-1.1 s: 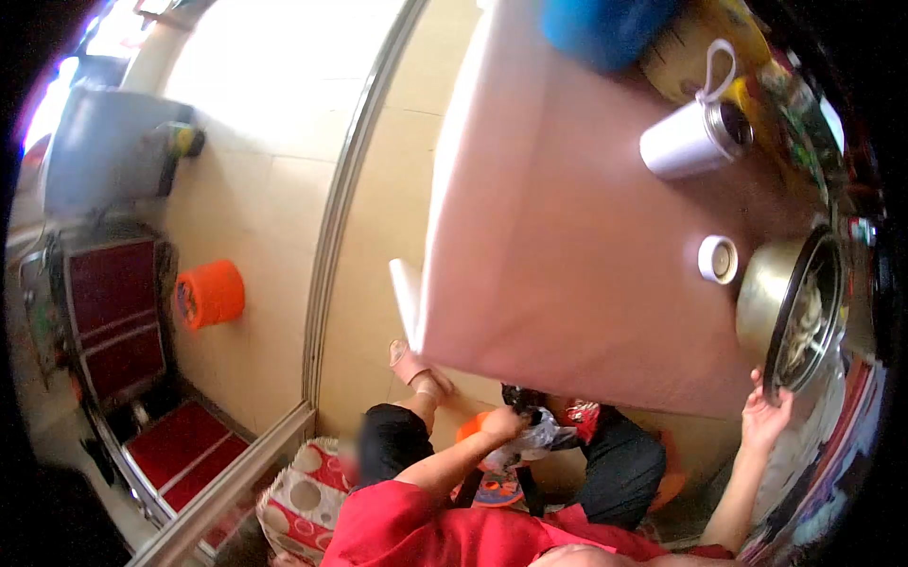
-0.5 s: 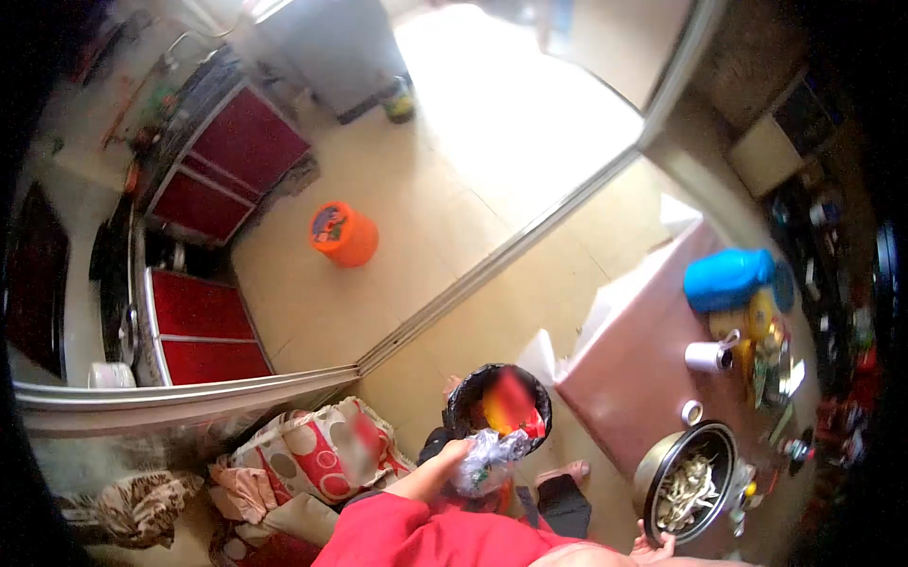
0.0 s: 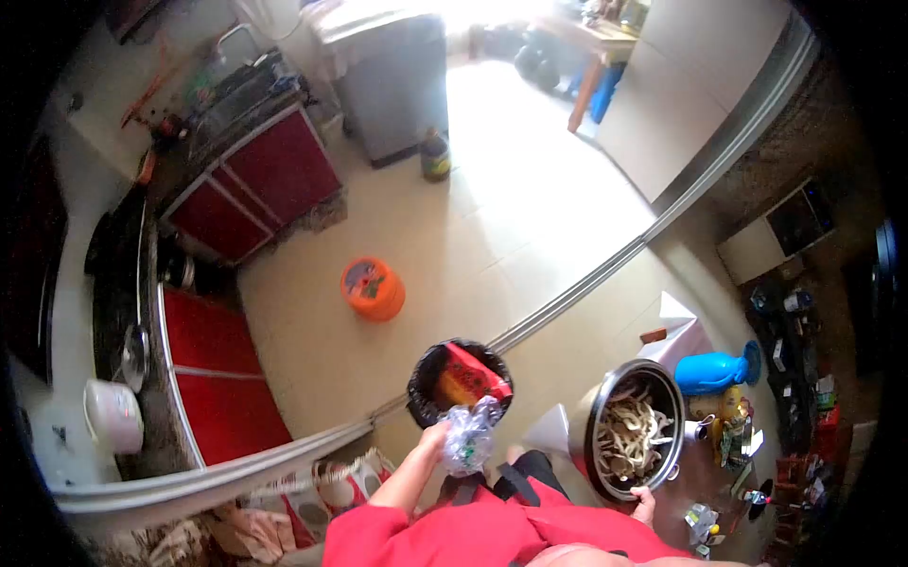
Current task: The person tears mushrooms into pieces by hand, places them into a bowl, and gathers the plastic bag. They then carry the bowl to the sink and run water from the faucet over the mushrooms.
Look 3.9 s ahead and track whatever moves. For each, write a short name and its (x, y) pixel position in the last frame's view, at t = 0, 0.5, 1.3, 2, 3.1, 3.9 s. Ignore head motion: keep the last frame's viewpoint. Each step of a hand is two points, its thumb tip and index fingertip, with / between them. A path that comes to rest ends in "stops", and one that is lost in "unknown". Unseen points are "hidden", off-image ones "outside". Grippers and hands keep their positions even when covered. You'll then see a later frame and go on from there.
metal bowl of torn mushrooms: (630, 430) (577, 292) (508, 174) (449, 124) (282, 95) (268, 67)
trash bin with black liner: (460, 386) (394, 280) (384, 192) (407, 148) hidden hidden
crumpled clear plastic bag: (468, 437) (418, 326) (405, 224) (409, 187) (263, 178) (241, 150)
left hand: (458, 418)/(464, 423) (409, 309)/(421, 311) (390, 213)/(394, 222) (409, 173)/(404, 188) (247, 180)/(254, 186) (232, 146)/(236, 153)
right hand: (634, 487)/(622, 476) (601, 334)/(583, 339) (526, 178)/(518, 186) (478, 109)/(474, 116) (300, 85)/(303, 91) (290, 40)/(291, 41)

